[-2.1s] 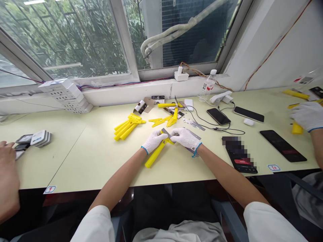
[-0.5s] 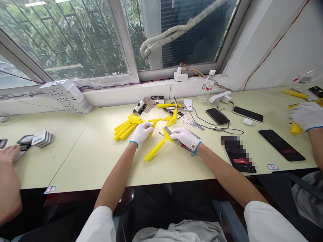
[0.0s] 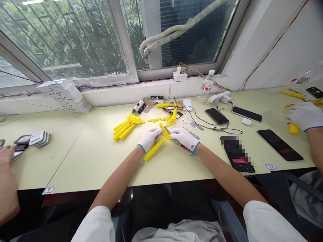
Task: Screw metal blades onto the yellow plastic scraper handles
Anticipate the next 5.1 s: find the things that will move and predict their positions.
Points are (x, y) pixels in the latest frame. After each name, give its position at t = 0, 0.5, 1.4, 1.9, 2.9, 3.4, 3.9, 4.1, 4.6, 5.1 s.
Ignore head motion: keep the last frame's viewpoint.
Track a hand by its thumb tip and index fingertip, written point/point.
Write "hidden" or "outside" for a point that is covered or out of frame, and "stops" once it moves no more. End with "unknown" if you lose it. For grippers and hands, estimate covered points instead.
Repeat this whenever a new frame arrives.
yellow plastic clamp plate: (165, 132) (166, 133) (167, 137) (168, 137) (167, 135) (166, 135) (167, 137) stops
metal scraper blade: (168, 131) hidden hidden hidden (168, 133) (168, 133) (169, 136) stops
left hand: (162, 129)/(161, 133) (167, 137)/(164, 123) (166, 132)/(163, 129) (166, 132)/(164, 126) (169, 139)/(169, 138) (168, 136)/(168, 139) (169, 140)/(169, 140) (169, 141)/(169, 141) stops
right hand: (171, 138)/(175, 139) (170, 138)/(175, 140) (169, 139)/(176, 140) (169, 137)/(173, 140) (169, 137)/(172, 140) (179, 125)/(181, 126) (182, 126)/(184, 122) (182, 126)/(185, 122) (180, 126)/(182, 122) (171, 132)/(173, 129)

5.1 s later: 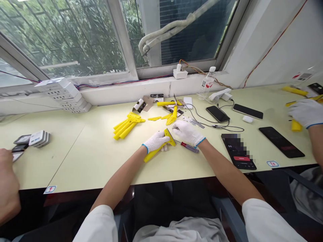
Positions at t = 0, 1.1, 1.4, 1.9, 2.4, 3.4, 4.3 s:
yellow plastic scraper handle: (158, 147) (158, 147) (156, 144) (160, 137) (155, 132) (159, 138) (161, 136)
yellow plastic clamp plate: (170, 137) (170, 135) (166, 133) (169, 131) (161, 125) (161, 124) (166, 126)
metal scraper blade: (171, 136) (172, 134) (167, 131) (170, 128) (168, 126) (161, 120) (166, 124)
left hand: (172, 140)/(172, 141) (170, 138)/(171, 138) (167, 136)/(168, 136) (164, 137)/(167, 127) (162, 130)/(164, 126) (166, 131)/(165, 132) (167, 132)/(168, 134)
right hand: (172, 130)/(173, 127) (170, 129)/(171, 128) (168, 140)/(169, 138) (171, 136)/(173, 135) (178, 119)/(179, 121) (177, 120)/(179, 116) (171, 126)/(172, 127)

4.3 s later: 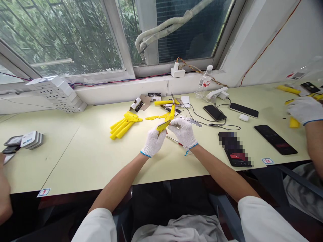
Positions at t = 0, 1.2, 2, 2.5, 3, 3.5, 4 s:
yellow plastic scraper handle: (159, 136) (159, 138) (159, 143) (146, 134) (150, 137) (154, 140) (154, 140)
yellow plastic clamp plate: (164, 126) (163, 126) (162, 127) (143, 121) (151, 122) (158, 126) (158, 126)
metal scraper blade: (164, 123) (163, 123) (162, 124) (143, 118) (151, 119) (158, 123) (158, 124)
red-handled screwdriver: (179, 143) (179, 143) (179, 143) (183, 130) (188, 117) (190, 118) (188, 119)
left hand: (165, 131)/(166, 134) (166, 133)/(167, 135) (166, 133)/(164, 134) (150, 125)/(147, 124) (155, 128)/(152, 126) (163, 133)/(159, 131) (164, 133)/(159, 130)

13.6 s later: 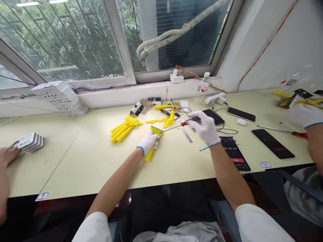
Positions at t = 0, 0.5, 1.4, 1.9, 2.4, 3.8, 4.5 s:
yellow plastic scraper handle: (152, 145) (151, 142) (150, 141) (155, 144) (157, 146) stops
yellow plastic clamp plate: (157, 131) (152, 128) (149, 126) (157, 129) (159, 131) (163, 134) (162, 133)
metal scraper blade: (157, 128) (152, 125) (149, 123) (157, 126) (161, 128) stops
red-handled screwdriver: (182, 124) (180, 133) (170, 141) stops
left hand: (160, 138)/(158, 136) (157, 133)/(155, 132) (154, 127)/(151, 128) (158, 134)/(159, 132) (163, 137)/(163, 139) (167, 142)/(168, 141) (165, 140)/(166, 139)
right hand: (189, 122)/(189, 118) (184, 136)/(179, 133) (174, 131)/(177, 128) (175, 128)/(177, 124) (164, 135)/(164, 129) (167, 138)/(166, 136) (168, 136)/(168, 138)

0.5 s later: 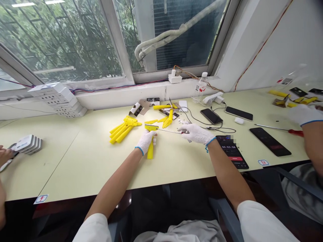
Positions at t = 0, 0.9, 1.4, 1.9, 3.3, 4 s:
yellow plastic scraper handle: (151, 142) (150, 141) (154, 144) (157, 146) stops
yellow plastic clamp plate: (151, 128) (149, 126) (156, 129) (159, 131) (163, 134) (161, 133)
metal scraper blade: (151, 125) (149, 123) (157, 126) (160, 128) stops
red-handled screwdriver: (180, 132) (170, 141) stops
left hand: (157, 133)/(154, 132) (154, 127)/(150, 128) (158, 134)/(159, 132) (163, 137)/(162, 139) (166, 142)/(168, 141) (165, 140)/(166, 139)
right hand: (184, 135)/(179, 133) (174, 131)/(176, 127) (174, 128)/(176, 124) (163, 135)/(164, 129) (167, 138)/(166, 135) (168, 136)/(168, 138)

